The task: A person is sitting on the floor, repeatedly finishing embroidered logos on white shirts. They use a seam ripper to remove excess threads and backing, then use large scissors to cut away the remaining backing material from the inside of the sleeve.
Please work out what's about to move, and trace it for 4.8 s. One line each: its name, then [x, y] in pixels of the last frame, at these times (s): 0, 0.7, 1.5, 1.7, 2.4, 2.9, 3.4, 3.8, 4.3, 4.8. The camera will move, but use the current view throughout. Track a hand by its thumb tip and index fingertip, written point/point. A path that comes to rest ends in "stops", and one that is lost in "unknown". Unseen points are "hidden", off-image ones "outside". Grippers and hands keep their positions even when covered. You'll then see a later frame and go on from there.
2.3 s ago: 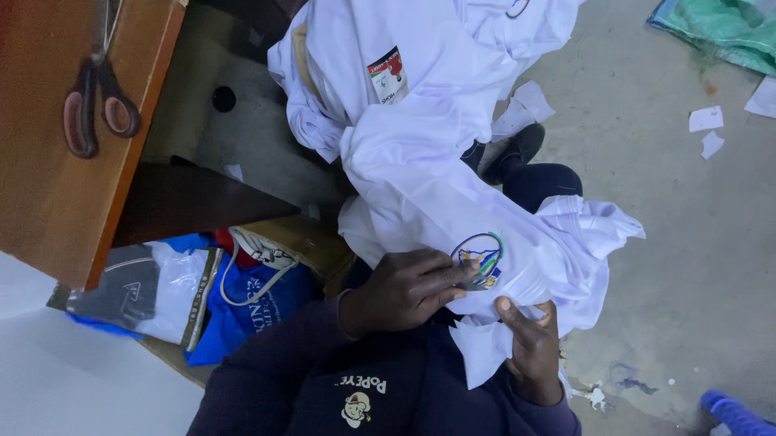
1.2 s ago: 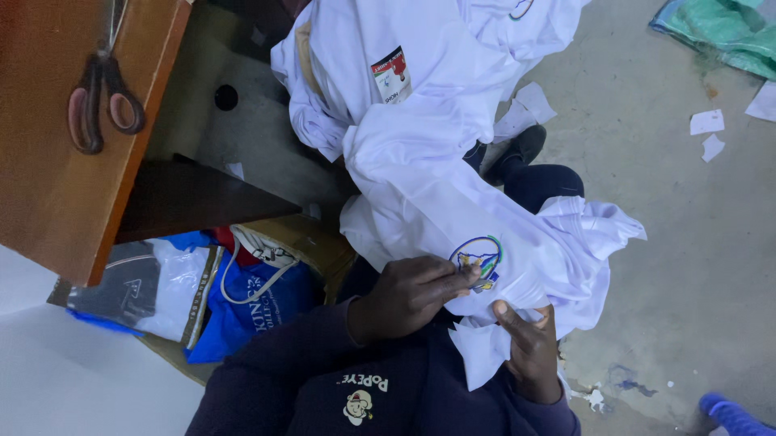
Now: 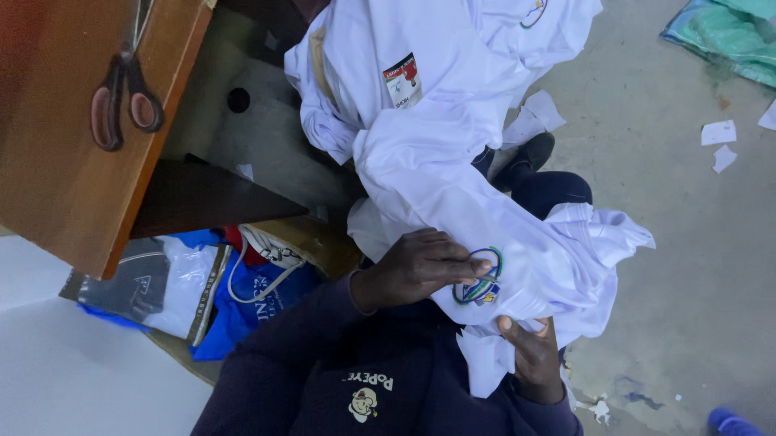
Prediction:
small pink thread snips: [478, 279] [481, 282] hidden hidden hidden [430, 217] [429, 221] [429, 224] [428, 227] [440, 265]
white shirt with oval logo and green print: [449, 212] [444, 213] [453, 213] [446, 212] [460, 197] [446, 176] [444, 195] [451, 213] [453, 196] [445, 198]
white embroidery backing piece: hidden hidden hidden hidden hidden hidden hidden hidden [489, 280] [479, 250]
left hand: [474, 281]/[489, 266] [473, 284]/[487, 269] [435, 232]/[447, 200] [474, 283]/[491, 263] [466, 224]/[472, 227] [464, 229]/[461, 219] [522, 310]/[517, 252] [489, 341]/[500, 328] [463, 230]/[467, 232] [469, 277]/[443, 246]
right hand: [499, 318]/[496, 275] [498, 321]/[496, 280] [524, 317]/[525, 301] [507, 307]/[504, 278] [501, 342]/[491, 318] [519, 292]/[499, 279] [519, 244]/[517, 241] [541, 257]/[533, 241] [510, 262]/[509, 240] [500, 268]/[511, 236]

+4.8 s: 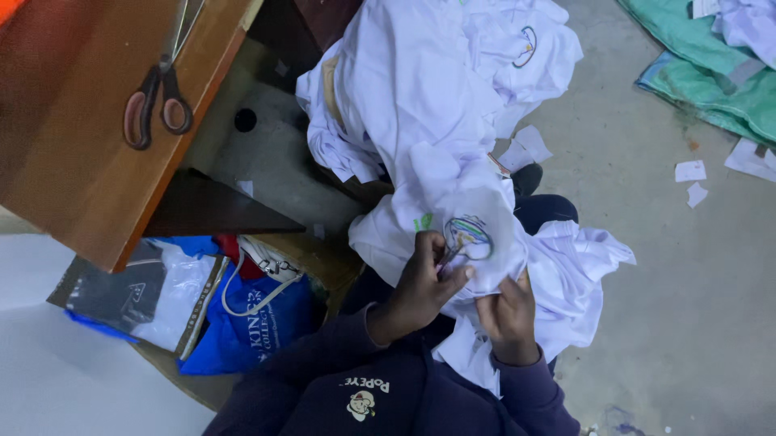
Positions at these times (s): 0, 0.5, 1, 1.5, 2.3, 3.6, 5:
large scissors with black and red handles: [164, 64] [164, 64] [164, 64] [164, 64] [159, 58] [414, 310] [429, 293]
small pink thread snips: [444, 259] [396, 209] [409, 212] [378, 212] [74, 185] stops
white embroidery backing piece: [479, 248] [466, 260] [459, 259] [480, 261] [535, 266] [540, 241] [513, 284]
left hand: [471, 269]/[447, 242] [409, 231]/[408, 218] [423, 233]/[428, 222] [400, 218]/[394, 220] [155, 99]/[135, 102] [385, 357]/[385, 349] [398, 322]/[394, 310]
right hand: [498, 268]/[507, 238] [481, 249]/[495, 225] [462, 294]/[463, 276] [491, 287]/[502, 272] [560, 311]/[549, 304] [506, 275]/[520, 261] [504, 288]/[509, 267]

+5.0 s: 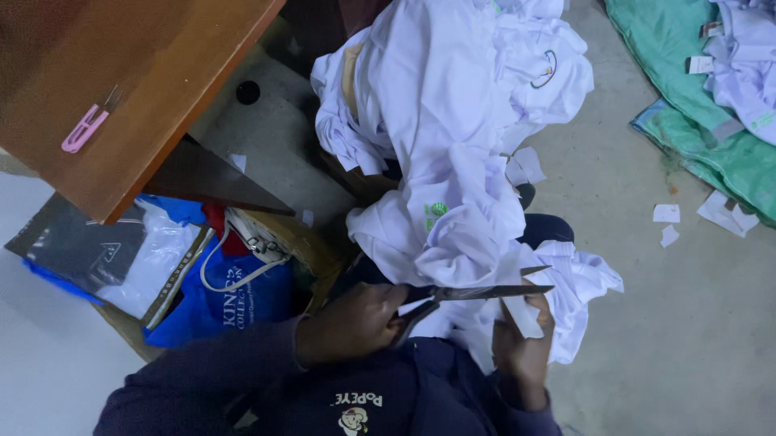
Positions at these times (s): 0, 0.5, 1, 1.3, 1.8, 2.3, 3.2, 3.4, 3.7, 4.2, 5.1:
large scissors with black and red handles: [436, 294] [424, 297] [420, 297] [421, 301] [530, 179] [460, 272] [449, 311] [455, 310] [451, 316] [434, 305] [422, 322]
white shirt with oval logo and green print: [458, 208] [457, 210] [453, 209] [453, 210] [455, 242] [461, 221] [468, 224] [468, 222] [466, 223] [472, 224] [466, 226]
white embroidery backing piece: [519, 297] [506, 304] [477, 316] [483, 324] [505, 316] [524, 309] [531, 308] [529, 306] [521, 312] [524, 320] [520, 328]
left hand: [404, 319]/[401, 306] [389, 326]/[387, 301] [386, 338]/[377, 321] [376, 323]/[371, 310] [488, 232]/[488, 214] [438, 329]/[439, 306] [424, 339]/[412, 324] [430, 340]/[422, 317] [418, 344]/[406, 332] [386, 309]/[388, 302] [382, 353]/[378, 333]
right hand: [510, 298]/[515, 279] [492, 303]/[495, 291] [464, 314]/[476, 294] [483, 312]/[486, 296] [479, 273]/[466, 276] [511, 339]/[522, 317] [522, 318]/[517, 313] [517, 322]/[517, 314] [504, 328]/[499, 333] [550, 310]/[528, 288] [492, 339]/[499, 335]

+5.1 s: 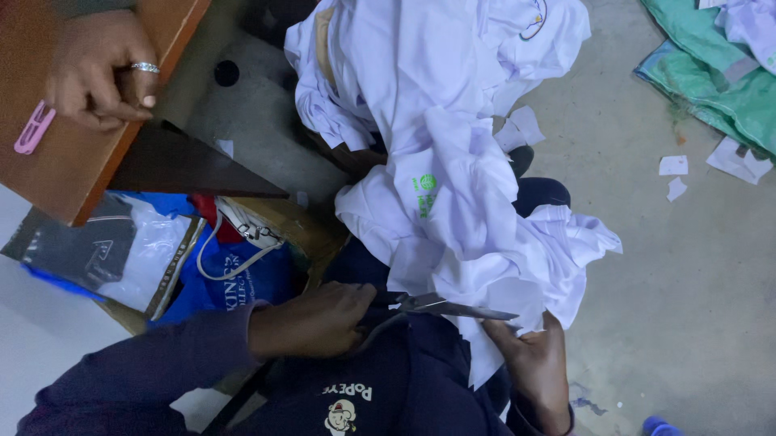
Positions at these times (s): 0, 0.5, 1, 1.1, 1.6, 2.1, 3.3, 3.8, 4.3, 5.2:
large scissors with black and red handles: [410, 303] [415, 308] [420, 308] [422, 308] [408, 293] [467, 229] [401, 292] [399, 297] [418, 291] [461, 128]
white shirt with oval logo and green print: [451, 200] [449, 200] [453, 199] [455, 198] [455, 199] [464, 181] [462, 194] [462, 198] [457, 197] [468, 200]
white embroidery backing piece: [512, 303] [500, 308] [490, 321] [491, 324] [491, 330] [447, 298] [506, 288] [508, 302] [493, 309] [473, 290]
left hand: [371, 336]/[367, 316] [378, 338]/[374, 320] [378, 333]/[375, 320] [381, 329]/[378, 315] [358, 289]/[372, 277] [442, 289]/[438, 245] [363, 323]/[358, 312] [356, 320]/[353, 315] [376, 314]/[374, 300] [439, 159]/[433, 136]
right hand: [483, 316]/[490, 311] [462, 319]/[471, 305] [457, 324]/[470, 325] [465, 316]/[471, 305] [507, 307]/[497, 295] [440, 288]/[432, 290] [505, 273]/[498, 292] [506, 284]/[498, 291] [480, 291]/[476, 283] [462, 284]/[460, 281]

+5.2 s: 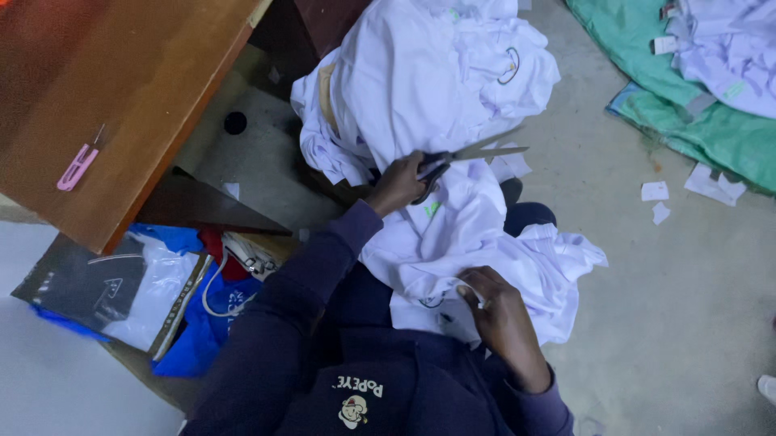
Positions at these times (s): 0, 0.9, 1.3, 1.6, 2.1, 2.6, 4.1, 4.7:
large scissors with black and red handles: [449, 157] [466, 225] [454, 187] [410, 214] [136, 85] [158, 68] stops
small pink thread snips: [79, 166] [79, 166] [79, 166] [79, 166] [79, 166] hidden hidden [374, 195]
white shirt with oval logo and green print: [458, 218] [474, 266] [482, 255] [462, 258] [404, 259] [412, 236] [574, 234] [574, 234]
white shirt with oval logo: [491, 73] [491, 73] [491, 73] [491, 73] [491, 73] [491, 73] [409, 203] [461, 259]
white embroidery backing piece: [467, 297] [603, 356] hidden hidden hidden hidden hidden hidden
left hand: [431, 185]/[425, 165] [443, 254]/[439, 231] [459, 236]/[442, 218] [378, 243]/[375, 212] [159, 119]/[146, 139] [92, 142]/[93, 142] [482, 310]/[486, 307] [393, 200]/[390, 197]
right hand: [456, 291]/[455, 289] [622, 339]/[618, 337] [439, 340]/[434, 333] [420, 347]/[422, 318] [457, 306]/[449, 305] [459, 285]/[453, 288] [454, 275]/[449, 239] [565, 286]/[564, 276]

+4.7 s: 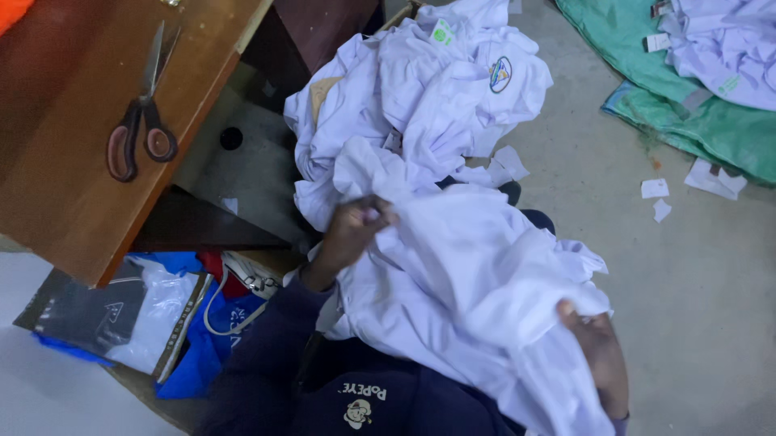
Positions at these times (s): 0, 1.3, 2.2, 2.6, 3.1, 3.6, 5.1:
small pink thread snips: [371, 214] hidden [451, 300] [446, 308] [456, 319] [454, 308] [447, 302]
white shirt with oval logo: [461, 279] [448, 250] [439, 250] stops
left hand: [389, 219]/[387, 216] [428, 351]/[448, 348] [447, 313]/[463, 274] [442, 314]/[455, 296] [446, 320]/[463, 305] [446, 312]/[456, 296] [440, 308]/[448, 290]
right hand: [568, 301]/[568, 289] [519, 325]/[535, 291] [496, 305]/[487, 288] [501, 308]/[503, 281] [499, 309]/[492, 285] [495, 307]/[486, 294] [482, 322]/[482, 298]

